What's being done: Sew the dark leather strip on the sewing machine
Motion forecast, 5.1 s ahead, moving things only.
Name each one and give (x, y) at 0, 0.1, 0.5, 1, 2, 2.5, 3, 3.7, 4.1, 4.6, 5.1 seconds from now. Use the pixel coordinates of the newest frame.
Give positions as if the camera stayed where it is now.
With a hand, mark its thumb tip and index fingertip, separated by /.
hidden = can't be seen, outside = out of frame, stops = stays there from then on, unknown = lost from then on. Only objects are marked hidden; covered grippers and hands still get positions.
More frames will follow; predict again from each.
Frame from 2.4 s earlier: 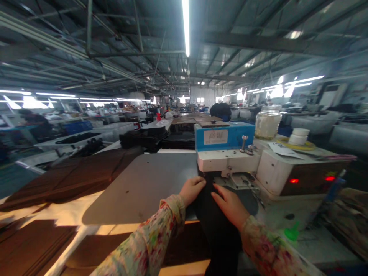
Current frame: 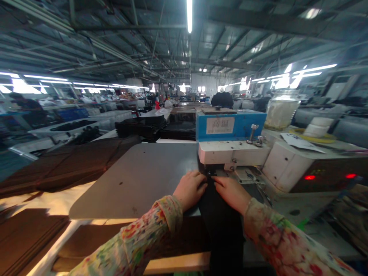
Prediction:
dark leather strip: (221, 222) (222, 223) (221, 220) (221, 220) (217, 218) (216, 214) (215, 211) (214, 206) (213, 205) (212, 201) (209, 194)
right hand: (215, 183)/(208, 182) (214, 181)/(207, 178) (212, 177)/(207, 174) stops

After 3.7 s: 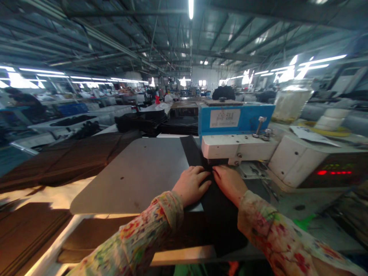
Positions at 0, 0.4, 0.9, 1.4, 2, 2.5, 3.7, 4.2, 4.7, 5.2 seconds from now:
dark leather strip: (217, 201) (217, 200) (215, 196) (212, 189) (194, 154) (186, 148) hidden (197, 246) outside outside
left hand: (212, 182)/(211, 175) (211, 183)/(212, 175) (211, 183)/(212, 176) (212, 183)/(212, 175) (204, 177)/(210, 173) (194, 163)/(196, 164) (190, 235)/(198, 249) (166, 223)/(167, 227) outside (183, 260)/(186, 264)
right hand: (215, 171)/(212, 170) (215, 172)/(212, 170) (215, 171)/(212, 170) (215, 172)/(212, 171) (215, 170)/(214, 174) (217, 176)/(213, 178) unknown

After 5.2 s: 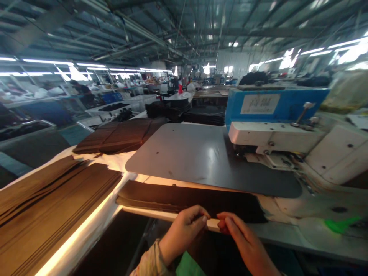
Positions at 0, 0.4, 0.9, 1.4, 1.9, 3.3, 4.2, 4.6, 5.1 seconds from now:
dark leather strip: (212, 249) (209, 256) (207, 251) (212, 253) (215, 257) (218, 254) (246, 249) (244, 250) (245, 253)
small squeeze bottle with green nozzle: (323, 234) (323, 234) (323, 234) (323, 234) (323, 234) (323, 234) (320, 229) (301, 239) (284, 227)
left hand: (207, 218)/(209, 222) (200, 262)/(199, 241) (196, 230)/(196, 230) (212, 223)/(216, 227) (213, 226)/(218, 233) (217, 226)/(217, 236) (242, 225)/(237, 233) (243, 220)/(238, 227) (242, 221)/(237, 228)
right hand: (227, 222)/(218, 218) (219, 260)/(217, 244) unknown

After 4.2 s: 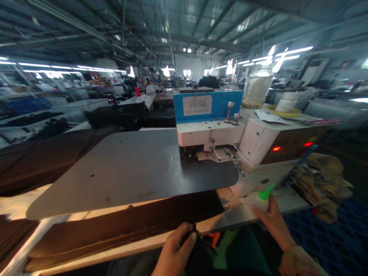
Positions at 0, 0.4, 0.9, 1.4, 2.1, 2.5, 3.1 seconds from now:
dark leather strip: (201, 257) (200, 259) (200, 263) (201, 267) (205, 263) (211, 265) outside
small squeeze bottle with green nozzle: (259, 202) (246, 220) (231, 216) (223, 210) (254, 203) stops
left hand: (197, 232)/(194, 241) (197, 226)/(194, 235) (196, 228)/(193, 237) (199, 232)/(197, 242) (200, 235)/(197, 244) (204, 238)/(207, 244) (200, 257)/(209, 254)
right hand: (254, 204)/(266, 192) (245, 224)/(242, 206) (244, 222)/(226, 202) (246, 213)/(221, 202) (251, 206)/(256, 194) (224, 242)/(218, 230) (208, 240)/(203, 248)

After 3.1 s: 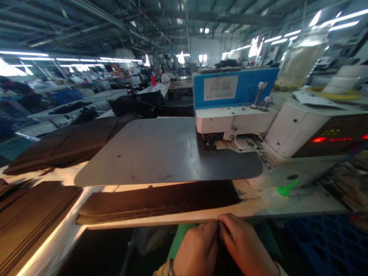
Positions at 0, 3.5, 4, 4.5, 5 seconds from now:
dark leather strip: (223, 259) (196, 166) (196, 174) (196, 179) (194, 181)
left hand: (216, 239)/(225, 238) (155, 157)/(159, 141) (192, 138)/(190, 146) (194, 144)/(193, 149) (192, 144)/(190, 150)
right hand: (224, 225)/(218, 231) (212, 161)/(201, 151) (203, 160)/(197, 156) (197, 154)/(195, 148) (199, 156)/(194, 145)

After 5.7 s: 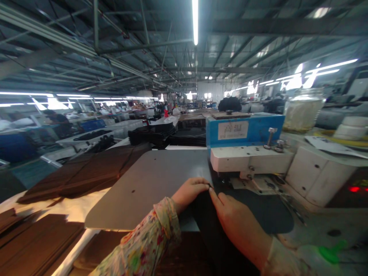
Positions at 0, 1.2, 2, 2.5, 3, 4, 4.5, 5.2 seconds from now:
dark leather strip: (213, 234) (242, 229) (241, 230) (240, 228) (236, 224) (234, 221) (233, 218) (232, 218)
left hand: (210, 187)/(212, 190) (222, 197)/(221, 190) stops
right hand: (225, 206)/(209, 192) (228, 187)/(221, 181) stops

